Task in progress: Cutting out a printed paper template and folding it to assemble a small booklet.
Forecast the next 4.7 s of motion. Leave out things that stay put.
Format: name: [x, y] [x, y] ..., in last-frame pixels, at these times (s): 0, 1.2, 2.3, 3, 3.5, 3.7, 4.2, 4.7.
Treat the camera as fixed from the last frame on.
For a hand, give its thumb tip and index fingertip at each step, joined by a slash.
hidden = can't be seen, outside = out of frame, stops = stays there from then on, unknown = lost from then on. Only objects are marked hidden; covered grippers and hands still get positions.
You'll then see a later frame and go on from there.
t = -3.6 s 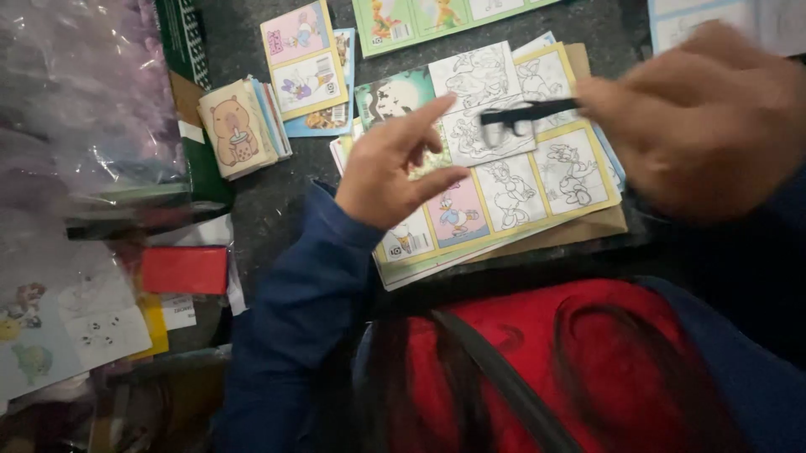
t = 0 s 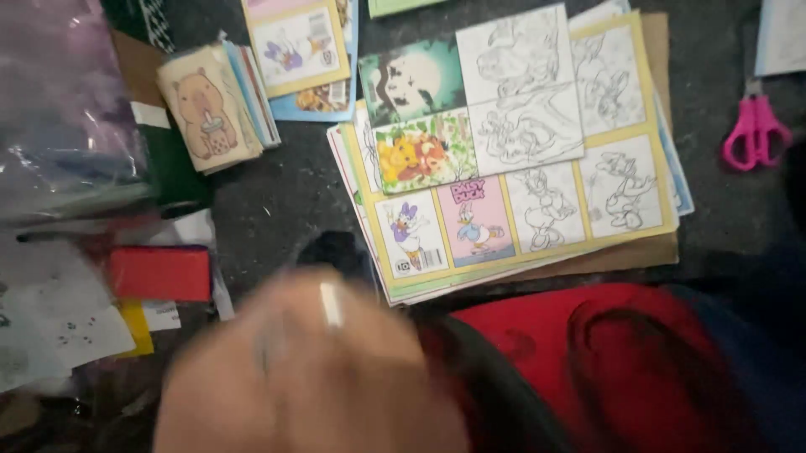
Lion King printed paper template: [469, 104] outside outside outside outside outside outside outside
pink-handled scissors: [754, 107] [754, 107] outside outside [802, 26] [577, 114] [554, 105] [556, 102]
left hand: [403, 188]/[396, 148] [380, 6]/outside [361, 9]/outside [402, 42]/[422, 15] [336, 3]/outside outside [360, 21]/outside [368, 24]/outside
right hand: [729, 77]/[718, 70] outside outside/[799, 36] outside outside [592, 151]/[558, 88] [575, 136]/[536, 96] [573, 136]/[540, 98]

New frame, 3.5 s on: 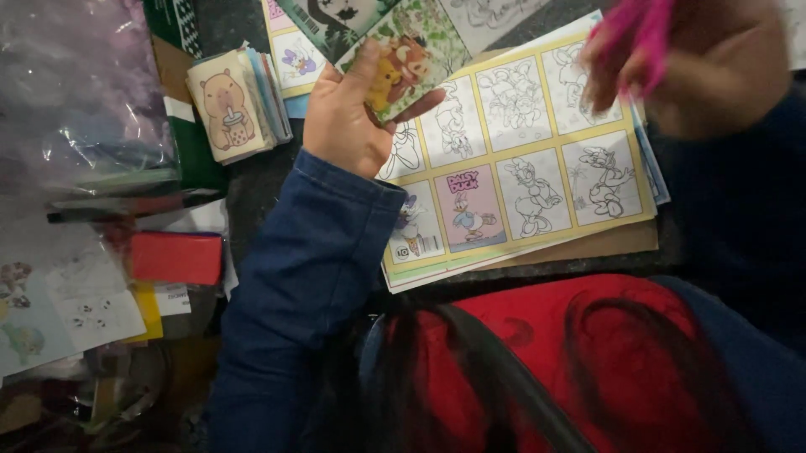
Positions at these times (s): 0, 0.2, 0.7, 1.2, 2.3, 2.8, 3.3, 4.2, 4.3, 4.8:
Lion King printed paper template: [422, 23] [407, 21] [432, 28] [439, 32] [439, 33] [439, 33] [421, 28] [496, 56] [487, 68] [487, 77]
pink-handled scissors: [633, 35] [533, 115] [517, 110] [518, 108] [518, 107] [518, 105] [527, 103] [565, 140] stops
left hand: [366, 50]/[383, 40] [356, 47]/[371, 33] [382, 61]/[401, 45] [387, 62]/[409, 46] [390, 64]/[413, 44] [390, 65]/[411, 43] [376, 62]/[391, 40] [386, 73]/[398, 41] [397, 80]/[403, 47] [411, 89]/[412, 93]
right hand: [666, 29]/[643, 30] [551, 150]/[523, 110] [538, 141]/[509, 118] [537, 142]/[512, 119] [536, 148]/[510, 114] [540, 141]/[511, 110] [557, 137]/[555, 73] [578, 86]/[566, 88] [574, 88]/[569, 92] [584, 70]/[581, 76]

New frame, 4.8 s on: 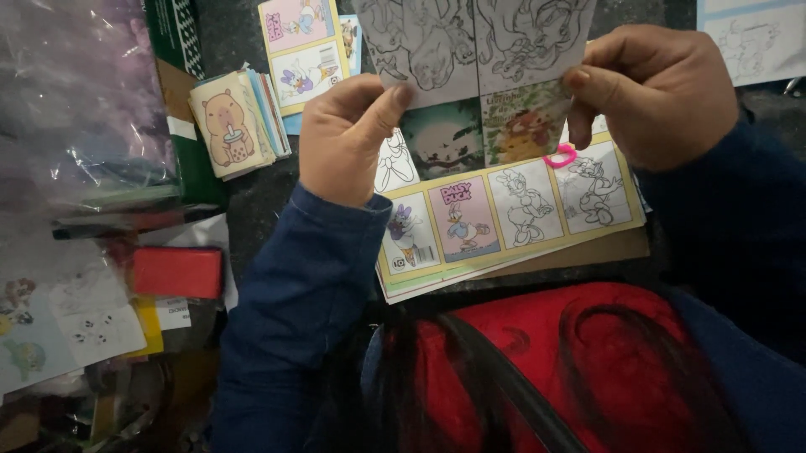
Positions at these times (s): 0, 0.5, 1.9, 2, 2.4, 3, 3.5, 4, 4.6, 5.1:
Lion King printed paper template: [479, 86] [488, 80] [425, 25] [419, 24] [392, 23] [432, 33] [430, 35] stops
pink-handled scissors: [558, 155] [558, 155] [537, 122] [541, 115] [534, 108] [528, 106] stops
left hand: [403, 98]/[405, 101] [416, 94]/[421, 74] [378, 76]/[370, 99] [376, 61]/[384, 59] [361, 65]/[362, 63] [385, 80]/[403, 66] [383, 85]/[394, 86] [384, 84]/[389, 78] [385, 82]/[390, 83] [384, 83]/[396, 74]
right hand: [574, 79]/[571, 84] [573, 70]/[579, 82] [562, 139]/[563, 104] [560, 131]/[563, 103] [566, 135]/[537, 98] [547, 144]/[525, 107] [544, 148]/[525, 104] [542, 150]/[525, 109] [545, 148]/[525, 108] [544, 138]/[523, 109]

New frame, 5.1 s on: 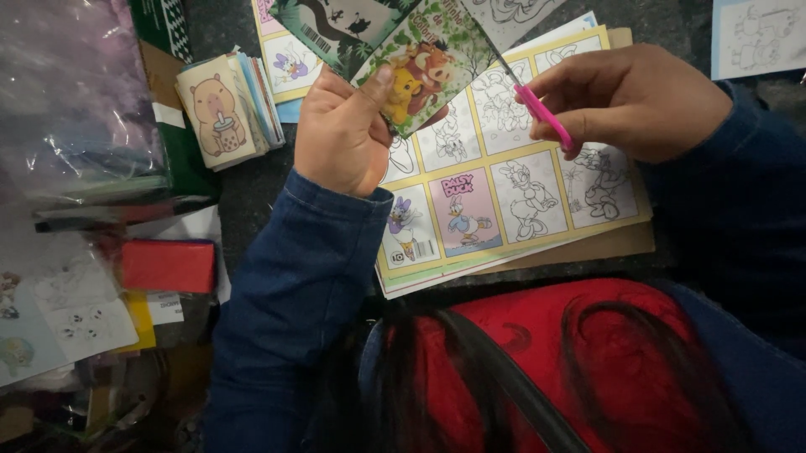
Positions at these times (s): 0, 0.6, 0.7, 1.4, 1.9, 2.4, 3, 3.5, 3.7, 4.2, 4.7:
Lion King printed paper template: [428, 25] [427, 24] [427, 24] [454, 33] [456, 34] [463, 40] [453, 43] [405, 35] [413, 50] [477, 57] [495, 49]
pink-handled scissors: [529, 98] [529, 96] [528, 96] [528, 92] [529, 90] [536, 91] [535, 91] [557, 95] [565, 81] [517, 59] [517, 59]
left hand: [383, 73]/[395, 64] [381, 74]/[392, 73] [381, 73]/[393, 72] [399, 84]/[411, 85] [398, 83]/[399, 90] [415, 85]/[433, 81] [408, 90]/[399, 106] [381, 75]/[377, 69] [393, 86]/[393, 56] [395, 93]/[397, 51] [389, 66]/[388, 35]
right hand: [548, 132]/[527, 101] [545, 124]/[528, 101] [548, 123]/[528, 100] [544, 131]/[524, 99] [542, 120]/[528, 101] [545, 119]/[529, 91] [547, 115]/[534, 90] [581, 129]/[570, 89] [588, 103]/[604, 64] [577, 60]/[579, 11] [605, 24]/[616, 27]

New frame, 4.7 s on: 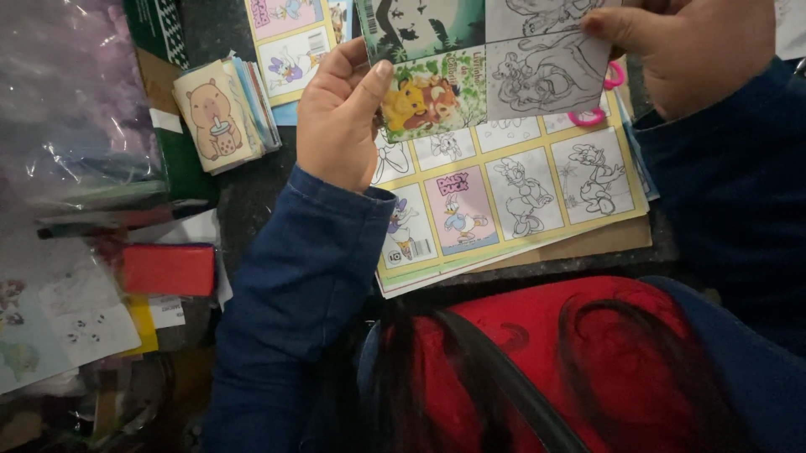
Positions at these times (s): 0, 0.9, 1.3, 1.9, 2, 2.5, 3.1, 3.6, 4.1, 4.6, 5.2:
Lion King printed paper template: [485, 50] [462, 139] [466, 134] [476, 129] [475, 132] [450, 139] [438, 144] [438, 146] stops
left hand: [381, 68]/[380, 38] [395, 86]/[401, 76] [420, 116]/[418, 72] [470, 219]/[482, 174] [468, 219]/[482, 170] [464, 226]/[459, 205] [445, 219]/[434, 206] [436, 215]/[425, 188] [431, 226]/[422, 186] [433, 233]/[426, 193] [439, 222]/[429, 184]
right hand: [592, 24]/[604, 26] [542, 113]/[539, 67] [534, 94]/[540, 80] [548, 109]/[519, 65] [537, 110]/[504, 70] [490, 179]/[448, 148] [480, 201]/[434, 173] [475, 205]/[435, 179] [486, 198]/[439, 182] [478, 199]/[436, 182] [477, 212]/[435, 183]

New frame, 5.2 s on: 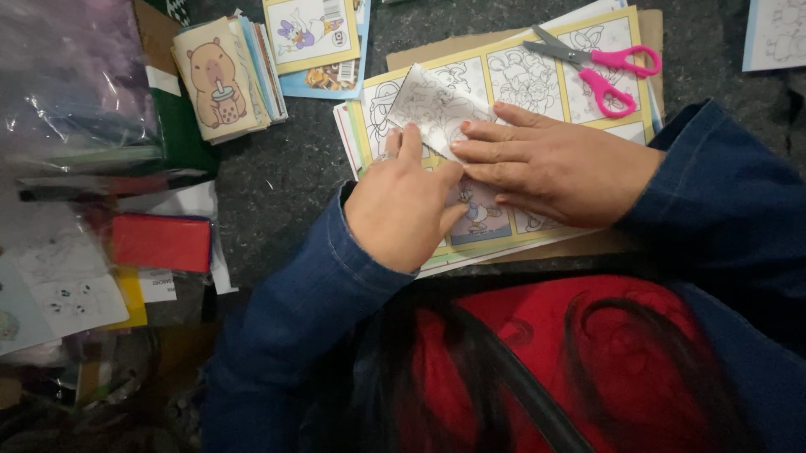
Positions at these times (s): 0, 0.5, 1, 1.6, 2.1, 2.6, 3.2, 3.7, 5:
Lion King printed paper template: [471, 133] [477, 153] [473, 155] [470, 154] [475, 152] [477, 152] [477, 153] [478, 148] [487, 96]
left hand: [459, 215]/[451, 171] [489, 183]/[435, 167] [479, 190]/[441, 131] [479, 188]/[433, 131] [481, 187]/[438, 131] [485, 192]/[439, 134] [486, 192]/[438, 135] [465, 194]/[434, 105] [421, 118]/[408, 62]
right hand: [501, 207]/[459, 171] [544, 164]/[504, 149] [519, 160]/[480, 137] [486, 144]/[443, 119] [470, 127]/[433, 93] [541, 169]/[503, 139] [614, 226]/[588, 191] [551, 235]/[558, 154] [530, 138]/[500, 72]

